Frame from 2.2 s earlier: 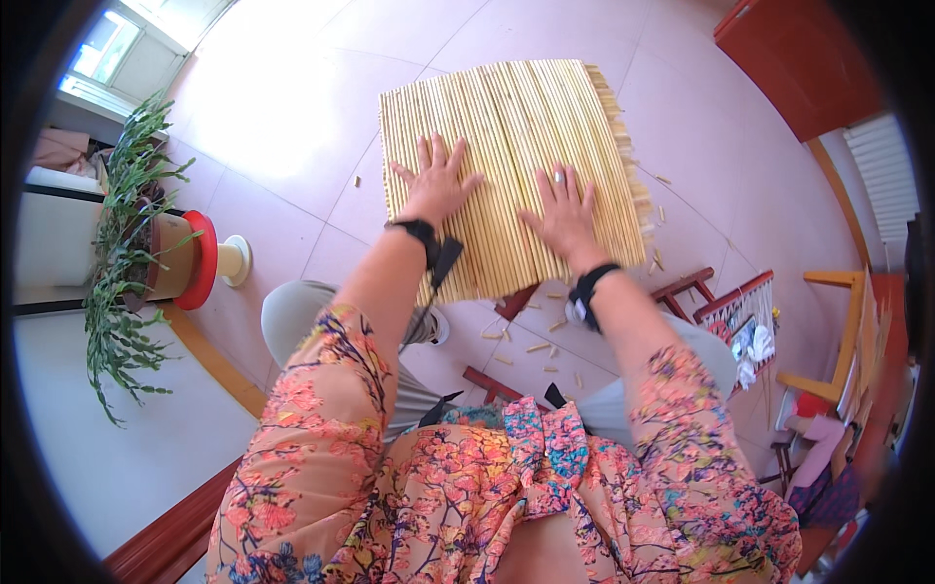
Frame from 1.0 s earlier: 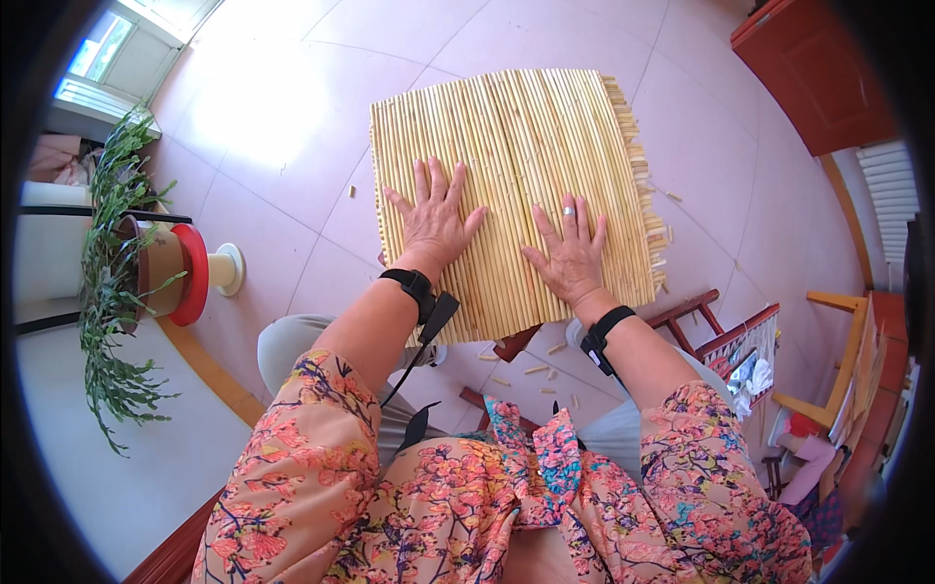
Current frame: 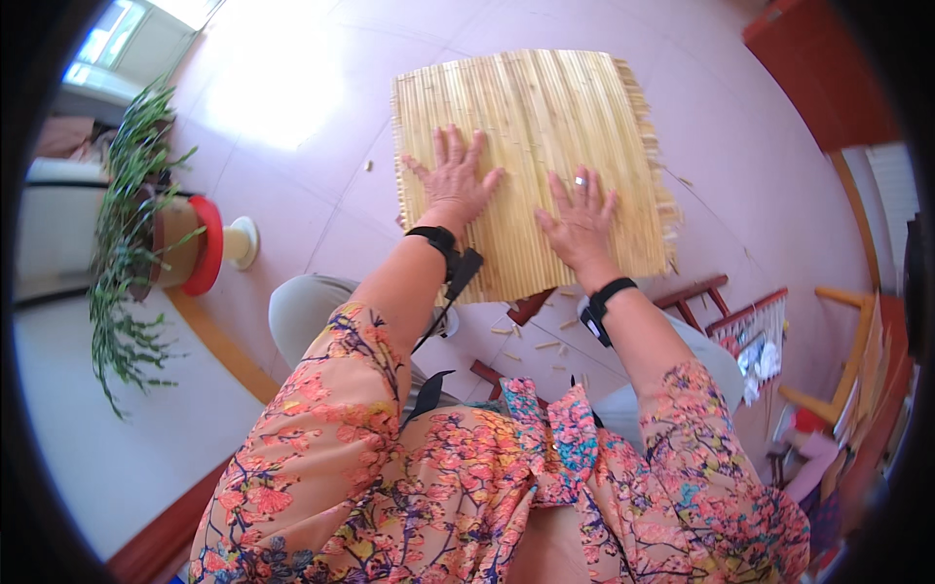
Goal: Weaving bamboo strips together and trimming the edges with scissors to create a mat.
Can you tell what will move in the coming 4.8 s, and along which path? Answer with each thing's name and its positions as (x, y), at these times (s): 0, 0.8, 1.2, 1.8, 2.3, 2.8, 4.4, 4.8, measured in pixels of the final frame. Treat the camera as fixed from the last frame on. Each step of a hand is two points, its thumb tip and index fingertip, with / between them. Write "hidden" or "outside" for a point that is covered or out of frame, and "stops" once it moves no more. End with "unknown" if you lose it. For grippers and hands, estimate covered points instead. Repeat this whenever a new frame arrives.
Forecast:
bamboo strip mat: (529, 169) (554, 164) (527, 152) (508, 152) (529, 161) (577, 189) hidden (562, 172)
left hand: (498, 167)/(478, 129) (511, 261)/(522, 195) (449, 188)/(420, 140) (392, 177)/(384, 182) (401, 169)/(355, 167) (583, 276)/(575, 266) unknown
right hand: (538, 210)/(555, 171) (665, 209)/(665, 211) (624, 228)/(621, 230) (613, 225)/(621, 221) (641, 228)/(647, 229) (628, 271)/(592, 242) (720, 377)/(728, 377) (758, 376)/(753, 375)

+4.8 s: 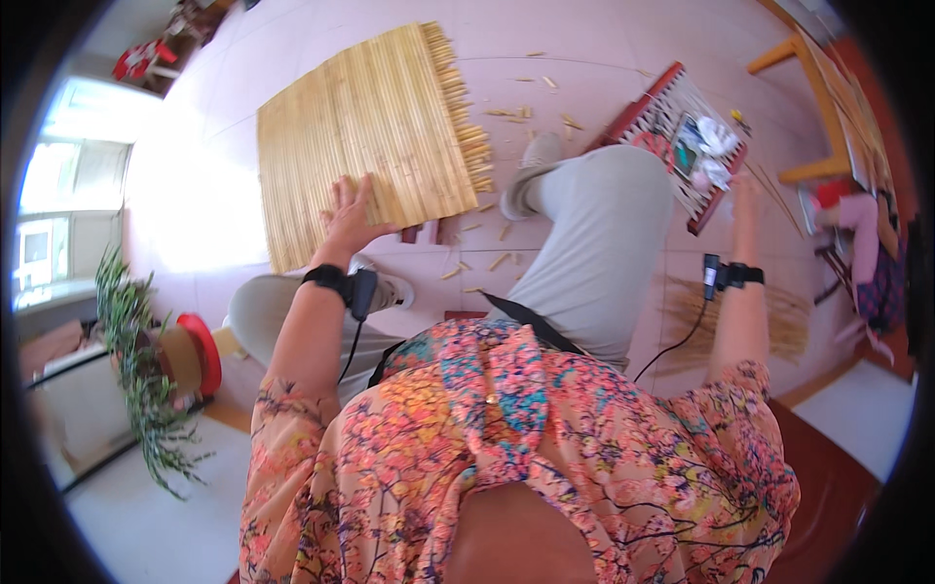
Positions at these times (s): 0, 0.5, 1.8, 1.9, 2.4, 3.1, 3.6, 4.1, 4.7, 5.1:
bamboo strip mat: (368, 134) (329, 164) (320, 178) (320, 180) (328, 173) (339, 164) (332, 161) (323, 175) stops
red-handled scissors: (653, 145) hidden (649, 127) (664, 110) (570, 86) (506, 164) (480, 203) (465, 215) stops
right hand: (706, 160)/(702, 162) (556, 58)/(557, 44) (636, 134)/(642, 142) (659, 121)/(657, 126) (561, 93)/(569, 89) (485, 168)/(496, 173) (475, 190)/(475, 221) (445, 217)/(457, 230) (448, 214)/(465, 220) (452, 222)/(473, 231)

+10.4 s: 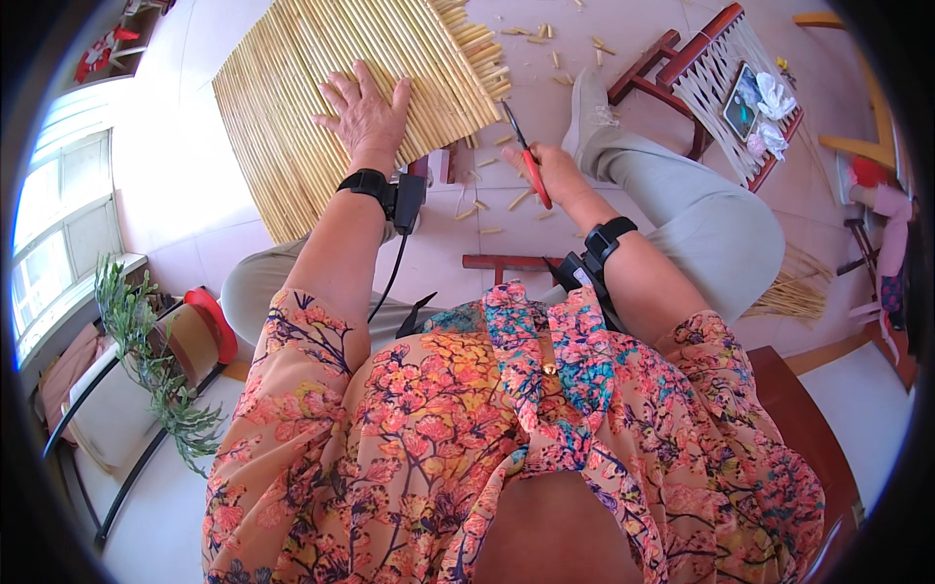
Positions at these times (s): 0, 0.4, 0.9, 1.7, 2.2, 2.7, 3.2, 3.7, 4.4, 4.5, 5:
red-handled scissors: (526, 152) (519, 150) (521, 153) (525, 145) (525, 150) (524, 152) (529, 149) (524, 132) stops
right hand: (501, 150)/(525, 162) (497, 153)/(526, 158) (499, 156)/(530, 160) (503, 157)/(539, 152) (504, 155)/(536, 157) (501, 159)/(529, 165) (507, 143)/(530, 156) (497, 125)/(507, 138) (507, 113)/(509, 133) (503, 116)/(512, 133) (500, 117)/(518, 138)

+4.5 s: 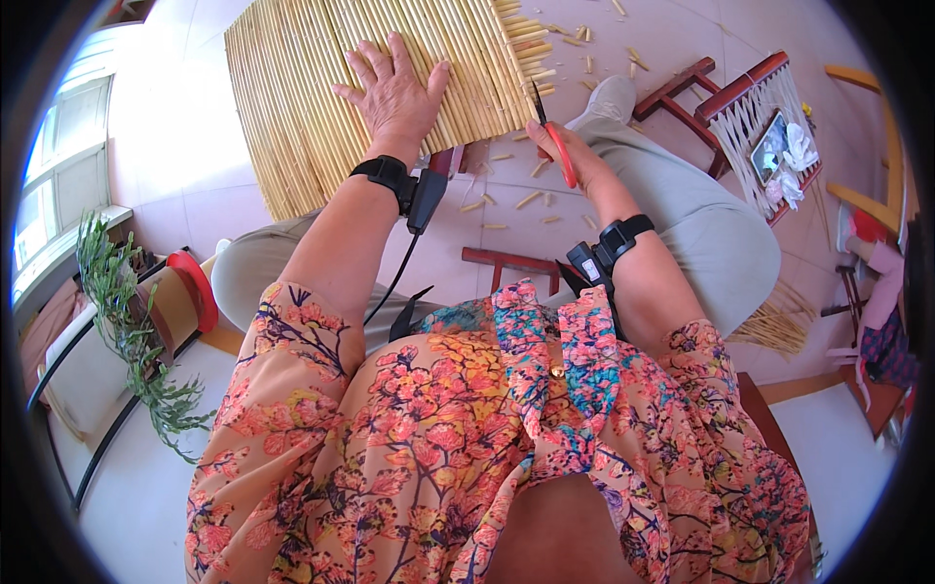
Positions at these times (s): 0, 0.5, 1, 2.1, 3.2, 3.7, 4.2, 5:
bamboo strip mat: (381, 64) hidden hidden (383, 70) (392, 81) (391, 80) (391, 80) hidden
red-handled scissors: (549, 130) (549, 130) (556, 139) (551, 136) (551, 161) (549, 156) stops
right hand: (527, 115)/(529, 132) (523, 115)/(535, 138) (528, 129)/(545, 158) (525, 129)/(541, 152) (525, 156)/(542, 175) (524, 147)/(537, 171) (523, 150)/(538, 175) (524, 143)/(536, 166)

